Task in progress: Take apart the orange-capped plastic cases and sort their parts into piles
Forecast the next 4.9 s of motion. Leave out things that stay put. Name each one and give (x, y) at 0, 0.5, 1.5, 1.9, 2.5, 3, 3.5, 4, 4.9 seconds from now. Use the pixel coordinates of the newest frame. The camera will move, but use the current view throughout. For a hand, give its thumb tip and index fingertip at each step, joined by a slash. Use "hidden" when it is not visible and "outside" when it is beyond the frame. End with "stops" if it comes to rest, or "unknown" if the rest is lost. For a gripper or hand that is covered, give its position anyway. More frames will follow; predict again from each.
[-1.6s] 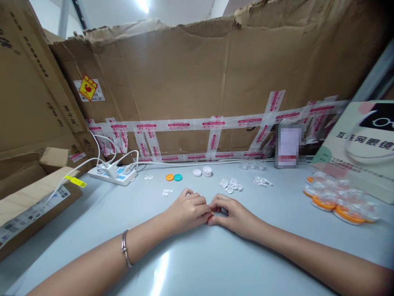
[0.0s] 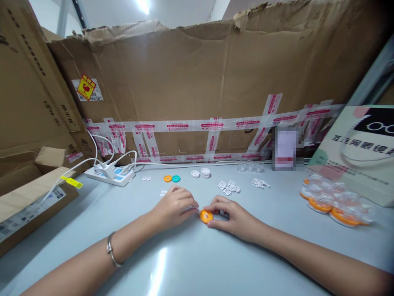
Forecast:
orange round cap: (206, 216) (206, 217) (208, 217) (206, 218) (205, 217) (206, 217) (209, 207) (198, 197) (167, 177)
left hand: (196, 208)/(196, 207) (205, 212)/(202, 215) (204, 215)/(202, 218) (205, 214)/(199, 217) (142, 186)/(143, 189) (139, 190)/(136, 196) (194, 205)/(197, 201) (190, 201)/(195, 203) (164, 178)/(166, 180)
right hand: (208, 225)/(202, 215) (206, 224)/(200, 216) (206, 224)/(202, 218) (206, 224)/(201, 218) (208, 225)/(202, 216) (208, 224)/(203, 216) (210, 214)/(204, 205) (211, 212)/(204, 197) (239, 178)/(238, 181)

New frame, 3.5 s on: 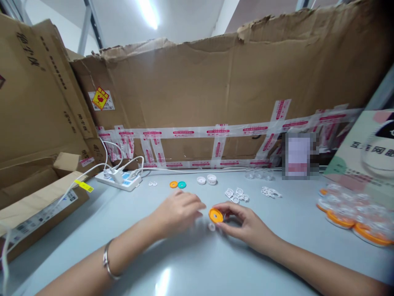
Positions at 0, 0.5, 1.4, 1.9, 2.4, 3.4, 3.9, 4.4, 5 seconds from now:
orange round cap: (215, 215) (204, 204) (173, 183) stops
orange-capped case base: hidden hidden hidden (340, 219) (303, 212) (221, 222) stops
clear plastic cup cover: hidden hidden hidden (342, 208) (306, 202) (223, 212) stops
left hand: (200, 212)/(204, 209) (196, 208)/(201, 211) (171, 184)/(173, 185) (205, 219)/(209, 219) (212, 231)/(213, 232) (147, 187)/(146, 188) (148, 196)/(151, 200) (144, 197)/(146, 202) (143, 195)/(149, 200)
right hand: (217, 223)/(211, 213) (218, 221)/(211, 204) (247, 187)/(246, 190) (332, 209)/(338, 201) (305, 203)/(306, 202) (222, 216)/(216, 207) stops

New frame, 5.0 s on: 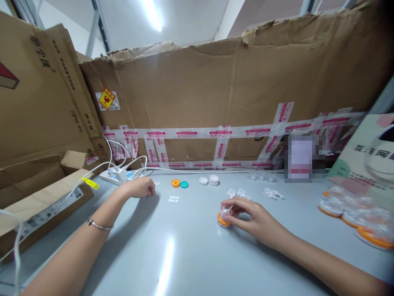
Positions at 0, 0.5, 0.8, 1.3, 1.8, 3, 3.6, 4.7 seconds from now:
orange-capped case base: (223, 220) (223, 220) (220, 220) (215, 217) stops
clear plastic cup cover: (225, 211) (226, 211) (222, 209) (218, 212) stops
left hand: (147, 193)/(152, 198) (154, 190)/(157, 194) (212, 233)/(209, 212) (222, 227)/(214, 219) stops
right hand: (225, 214)/(220, 209) (225, 215)/(220, 209) (222, 217)/(219, 203) (214, 219)/(222, 214) (214, 224)/(221, 205) (212, 223)/(212, 198) (213, 225)/(215, 205) (213, 227)/(214, 204)

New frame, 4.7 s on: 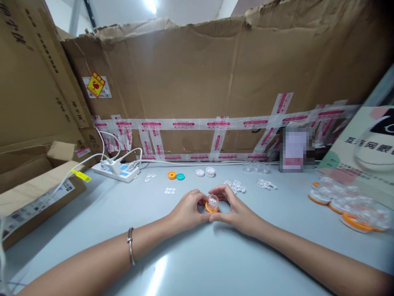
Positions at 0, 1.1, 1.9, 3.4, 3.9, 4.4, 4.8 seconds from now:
clear plastic cup cover: (213, 201) (212, 201) (211, 201) (237, 167) stops
right hand: (209, 216)/(211, 194) (211, 207)/(208, 197) (211, 208)/(208, 200) (234, 165)/(237, 159) (210, 207)/(207, 207) stops

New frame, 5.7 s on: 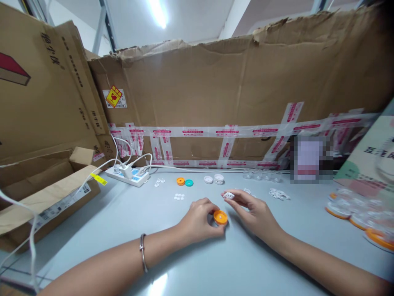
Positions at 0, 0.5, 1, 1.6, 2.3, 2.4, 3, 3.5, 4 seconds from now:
orange-capped case base: (220, 218) (225, 233) stops
white lens basket holder: (228, 196) (233, 190) (221, 202) (220, 203) (220, 206) (221, 207) (224, 211) (221, 205) (218, 202)
left hand: (223, 227)/(224, 218) (229, 250)/(227, 229) (223, 208)/(228, 202) (222, 209)/(221, 204) (220, 209)/(223, 204) (219, 209)/(223, 204) (222, 211)/(227, 210) (221, 208)/(224, 204) (220, 206)/(222, 202)
right hand: (227, 201)/(224, 196) (233, 192)/(235, 190) (226, 205)/(225, 203) (222, 202)/(222, 208) (223, 203)/(220, 208) (223, 203)/(220, 207) (222, 211)/(219, 210) (226, 201)/(224, 206) (223, 208)/(223, 201)

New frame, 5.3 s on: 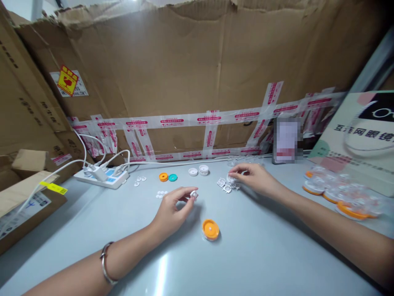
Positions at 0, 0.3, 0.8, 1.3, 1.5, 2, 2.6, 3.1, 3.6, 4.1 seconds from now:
white lens basket holder: (194, 194) (194, 194) (200, 201) (204, 200) (204, 201) (204, 203) (205, 205) (207, 206) (201, 198) (201, 198)
left hand: (194, 198)/(199, 191) (193, 197)/(199, 187) (198, 202)/(197, 202) (201, 208)/(209, 200) (200, 208)/(209, 198) (201, 209)/(210, 201) (203, 210)/(209, 205) (203, 210)/(209, 208) (199, 205)/(201, 198) (200, 204)/(199, 197)
right hand: (229, 174)/(230, 177) (229, 178)/(231, 180) (204, 205)/(198, 203) (204, 205)/(206, 204) (206, 207)/(204, 200) (207, 206)/(204, 204) (203, 204)/(199, 209) (205, 205)/(200, 212) (204, 195)/(203, 196) (201, 205)/(201, 197)

